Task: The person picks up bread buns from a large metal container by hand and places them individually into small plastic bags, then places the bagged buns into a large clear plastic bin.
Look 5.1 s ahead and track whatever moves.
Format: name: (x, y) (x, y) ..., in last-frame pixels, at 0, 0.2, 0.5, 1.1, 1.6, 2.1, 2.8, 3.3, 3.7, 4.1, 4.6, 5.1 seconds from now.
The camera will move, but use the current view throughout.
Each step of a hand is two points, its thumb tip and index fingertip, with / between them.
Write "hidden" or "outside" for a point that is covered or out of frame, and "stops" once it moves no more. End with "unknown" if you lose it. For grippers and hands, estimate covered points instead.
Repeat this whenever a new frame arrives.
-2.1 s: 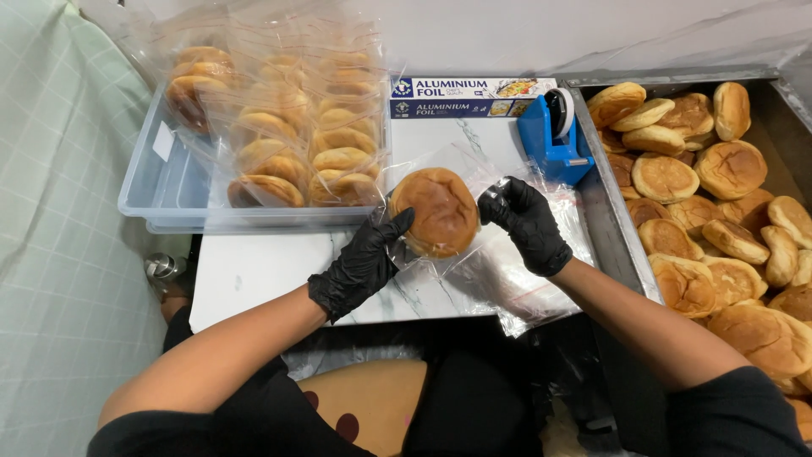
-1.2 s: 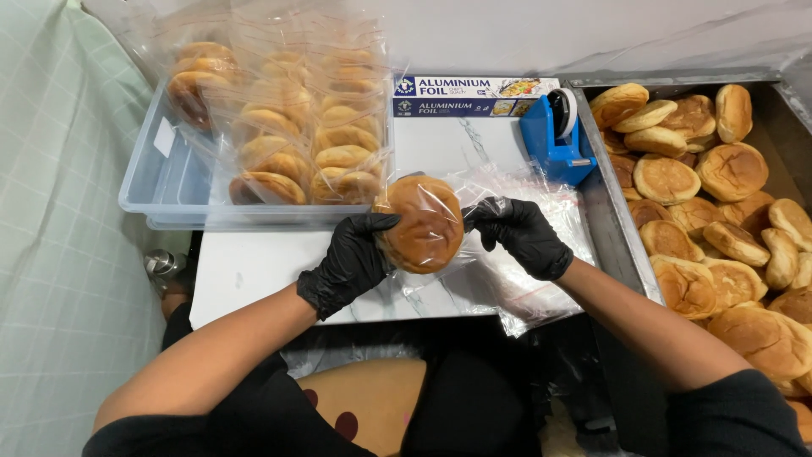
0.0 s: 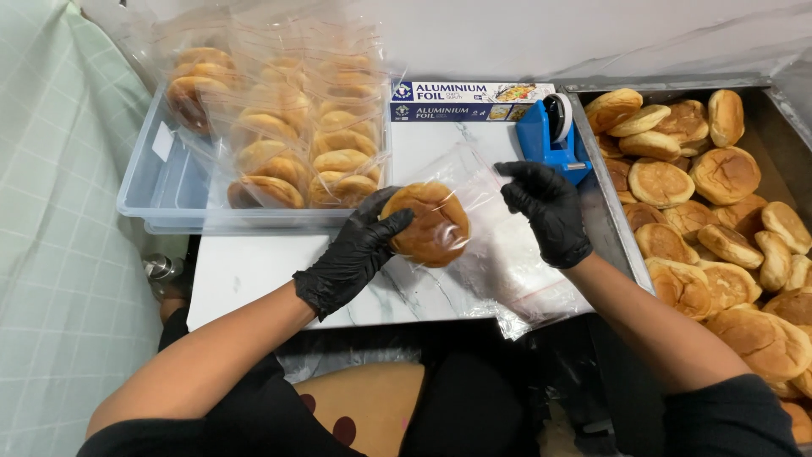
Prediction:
bagged bread bun: (426, 223) (420, 206) (424, 208) (463, 222) (453, 223) (455, 237) (433, 216) (438, 227) (448, 239) (447, 241) (442, 256) (52, 85)
left hand: (416, 205)/(412, 183) (399, 194)/(393, 170) (402, 194)/(395, 169) (426, 220)/(428, 202) (410, 209)/(413, 209) (445, 260)/(433, 213) (422, 230)/(409, 195) (430, 242)/(417, 205) (435, 242)/(432, 211) (417, 211)/(429, 202) (429, 256)/(420, 220) (29, 84)/outside
right hand: (500, 186)/(501, 165) (554, 161)/(522, 138) (472, 218)/(465, 188) (502, 190)/(502, 192) (496, 187)/(494, 189) (493, 190)/(487, 189) (484, 196)/(478, 186) (489, 216)/(463, 181) (464, 202)/(455, 192) (472, 191)/(474, 189) (477, 204)/(477, 198) (617, 137)/(621, 119)

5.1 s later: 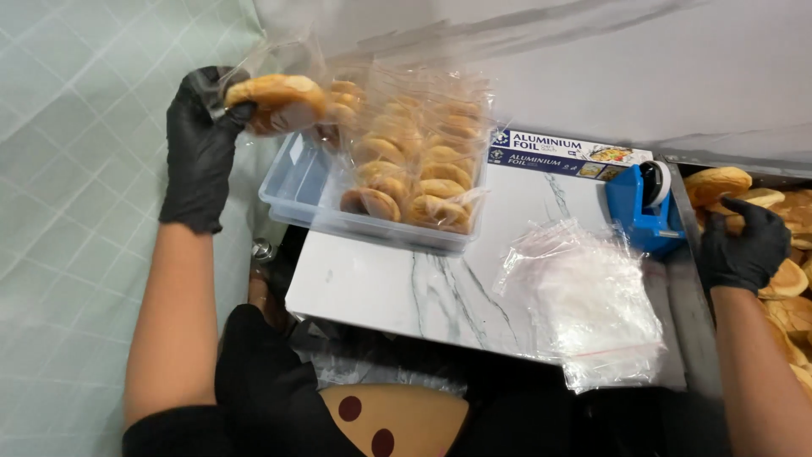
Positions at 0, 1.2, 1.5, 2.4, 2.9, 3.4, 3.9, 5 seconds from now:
bagged bread bun: (275, 102) (332, 138) (333, 138) (336, 132) (341, 130) stops
small clear plastic bag: hidden hidden hidden hidden hidden (598, 291) (581, 287) (590, 286)
left hand: (256, 98)/(237, 74) (295, 98)/(269, 76) (321, 135)/(317, 140) (340, 153)/(344, 147) (331, 127)/(328, 137) (453, 184)/(470, 173) (494, 336)/(529, 311) (522, 248)/(514, 256)
right hand: (718, 214)/(725, 196) (726, 221)/(736, 212) (727, 221)/(734, 212) (722, 220)/(727, 212) (722, 222)/(724, 214) (725, 223)/(721, 210) (559, 262)/(559, 225) (534, 287)/(538, 271)

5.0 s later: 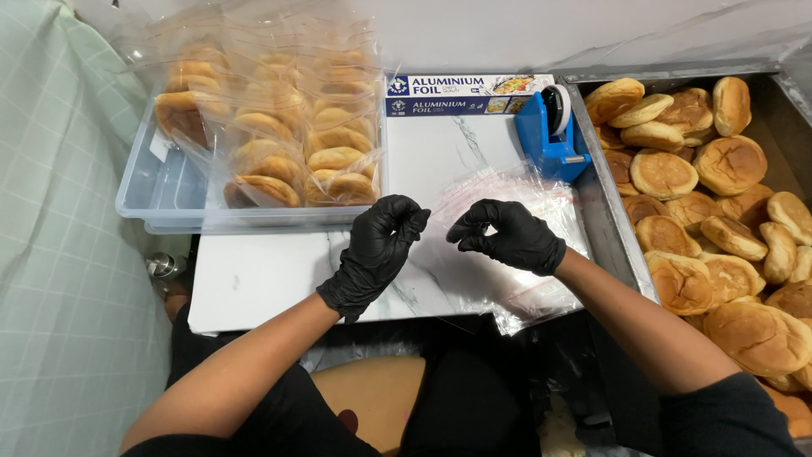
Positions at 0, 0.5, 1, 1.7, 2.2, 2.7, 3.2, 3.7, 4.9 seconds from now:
small clear plastic bag: (472, 256) (469, 256) (466, 257) (455, 252) (451, 268) (451, 278) (445, 256) (442, 264) (454, 282)
left hand: (426, 211)/(421, 221) (428, 217)/(425, 223) (430, 219)/(427, 219) (398, 210)/(399, 200) (419, 227)/(419, 208) (422, 244)/(422, 228) (417, 225)/(421, 226) (410, 232)/(413, 242) (415, 243)/(417, 208)
right hand: (449, 247)/(450, 230) (447, 244)/(448, 228) (450, 238)/(449, 227) (471, 198)/(471, 200) (477, 202)/(472, 196) (472, 203)/(470, 199) (473, 201)/(471, 200) (470, 217)/(466, 218) (467, 229)/(466, 224)

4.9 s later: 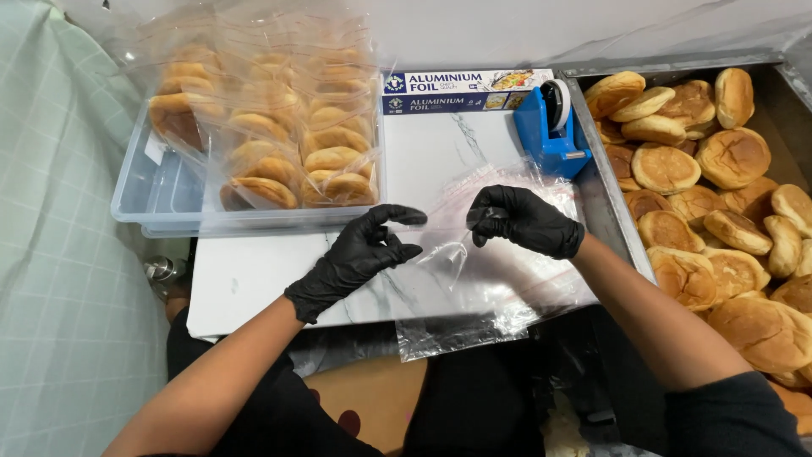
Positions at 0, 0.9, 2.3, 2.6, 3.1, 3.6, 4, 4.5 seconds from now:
small clear plastic bag: (452, 286) (442, 269) (448, 267) (446, 268) (440, 264) (443, 259) stops
golden bread bun: (737, 231) (737, 231) (737, 231) (734, 236) (747, 205) (661, 182) (655, 184) (715, 117)
left hand: (413, 243)/(415, 208) (407, 234)/(407, 243) (406, 254)/(412, 249) (406, 254)/(411, 248) (397, 251)/(401, 246) (390, 246)/(400, 242) (396, 243)/(400, 240) (394, 245)/(401, 248)
right hand: (466, 228)/(465, 224) (472, 231)/(471, 234) (696, 79)/(687, 81) (715, 185)/(729, 182) (743, 194)/(761, 184) (666, 176)/(688, 175) (649, 182)/(675, 158) (718, 118)/(758, 124)

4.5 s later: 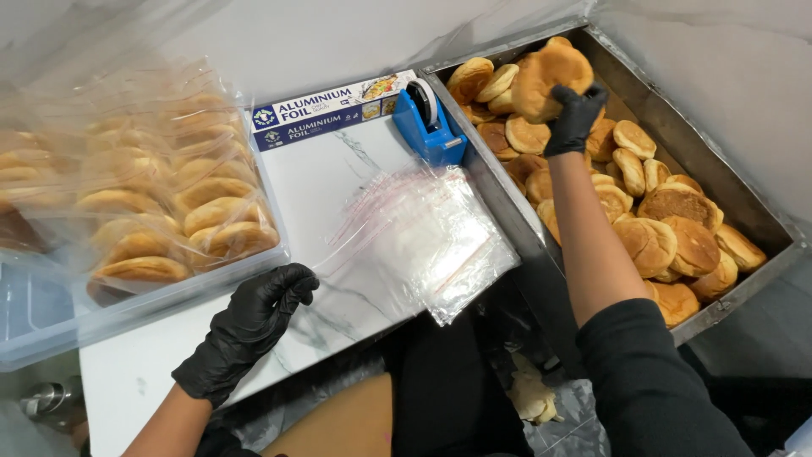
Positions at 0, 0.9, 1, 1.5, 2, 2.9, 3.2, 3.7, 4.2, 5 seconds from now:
small clear plastic bag: (359, 273) (373, 264) (373, 263) (375, 273) (370, 276) (364, 290) (367, 305) (356, 317) (400, 122) (319, 228)
golden bread bun: (552, 83) (345, 198) (336, 206) (337, 237) (328, 237) (351, 258) (352, 278) (350, 295) (402, 121) (323, 216)
left hand: (306, 281)/(315, 282) (334, 287)/(340, 283) (338, 288)/(343, 284) (334, 282)/(341, 277) (327, 276)/(332, 277) (316, 260)/(315, 261) (313, 254)/(309, 251) (308, 254)/(308, 253) (250, 243)/(235, 216) (322, 257)/(307, 225)
right hand: (556, 82)/(586, 79) (363, 187)/(358, 169) (361, 196)/(361, 179) (367, 239)/(346, 212) (350, 233)/(319, 194) (346, 245)/(325, 228) (345, 261)/(326, 241) (362, 308)/(322, 258) (406, 118)/(449, 90) (345, 202)/(343, 163)

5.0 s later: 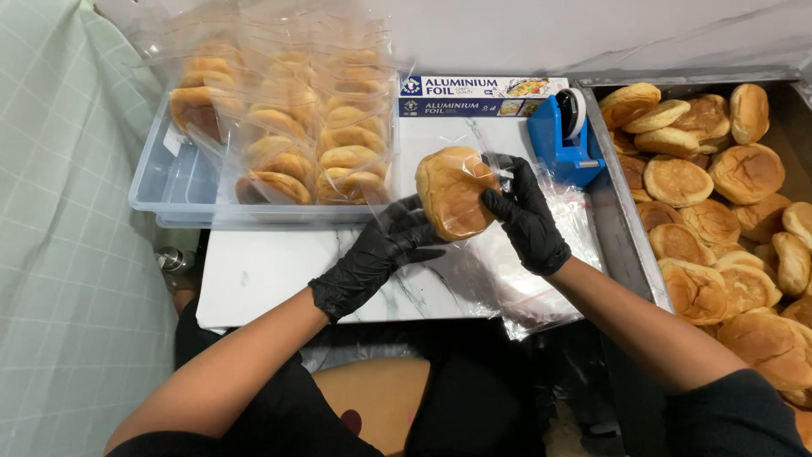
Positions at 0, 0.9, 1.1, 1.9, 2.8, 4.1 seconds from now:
small clear plastic bag: (439, 203) (426, 208) (431, 215) (455, 233) (447, 188) (466, 231)
golden bread bun: (457, 193) (430, 202) (435, 211) (456, 238) (442, 204) (466, 230)
left hand: (433, 230)/(427, 197) (418, 216)/(414, 187) (426, 223)/(425, 191) (449, 252)/(451, 208) (423, 199)/(421, 185) (455, 269)/(477, 236)
right hand: (474, 187)/(484, 150) (480, 190)/(477, 183) (475, 200)/(471, 178) (482, 194)/(484, 179) (503, 200)/(493, 151) (483, 244)/(484, 215)

